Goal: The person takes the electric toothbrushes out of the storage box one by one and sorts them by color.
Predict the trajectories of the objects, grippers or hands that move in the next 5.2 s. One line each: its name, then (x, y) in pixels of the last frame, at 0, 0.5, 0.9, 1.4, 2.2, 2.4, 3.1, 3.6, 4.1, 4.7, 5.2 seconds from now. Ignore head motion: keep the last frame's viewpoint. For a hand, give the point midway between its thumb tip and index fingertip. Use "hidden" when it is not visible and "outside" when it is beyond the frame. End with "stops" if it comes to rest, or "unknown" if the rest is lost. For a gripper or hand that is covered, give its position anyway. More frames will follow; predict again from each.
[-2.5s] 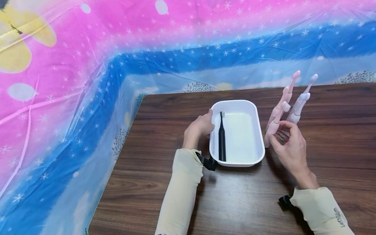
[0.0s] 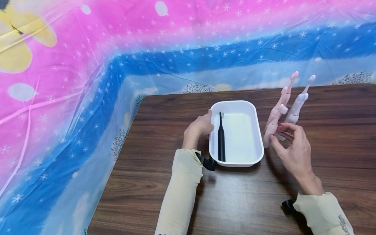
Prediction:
right hand: (270, 130) (270, 131) (269, 132) (257, 133) (240, 130) (237, 129) (230, 128) (226, 130) (221, 133) (218, 135) (216, 137)

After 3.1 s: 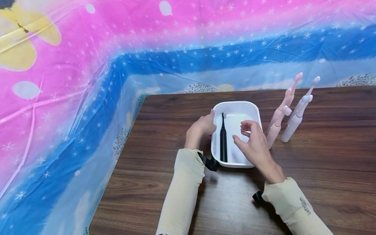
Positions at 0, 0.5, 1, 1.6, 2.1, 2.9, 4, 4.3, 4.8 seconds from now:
black electric toothbrush: (223, 138) (223, 138) (223, 138) (223, 138) (223, 138) (222, 138) (221, 137) (224, 134) (227, 127)
right hand: (233, 129) (228, 131) (224, 133) (220, 136) (218, 137) (219, 142) (217, 139) (219, 136) (223, 130)

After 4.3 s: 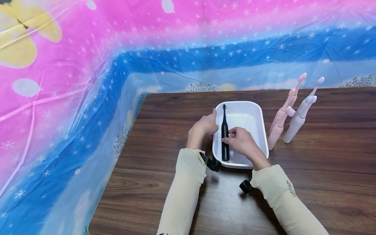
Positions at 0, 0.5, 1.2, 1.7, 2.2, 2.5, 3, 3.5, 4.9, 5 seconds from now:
black electric toothbrush: (225, 134) (229, 127) (242, 117) (257, 121) (267, 128) (279, 132) (300, 134) (303, 133) (296, 134) (296, 134)
right hand: (220, 136) (224, 130) (237, 125) (250, 129) (260, 136) (269, 140) (286, 141) stops

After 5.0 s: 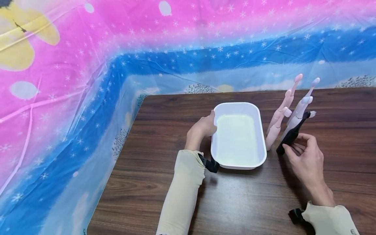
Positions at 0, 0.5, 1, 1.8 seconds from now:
right hand: (283, 140) (283, 140) (283, 140) (293, 138)

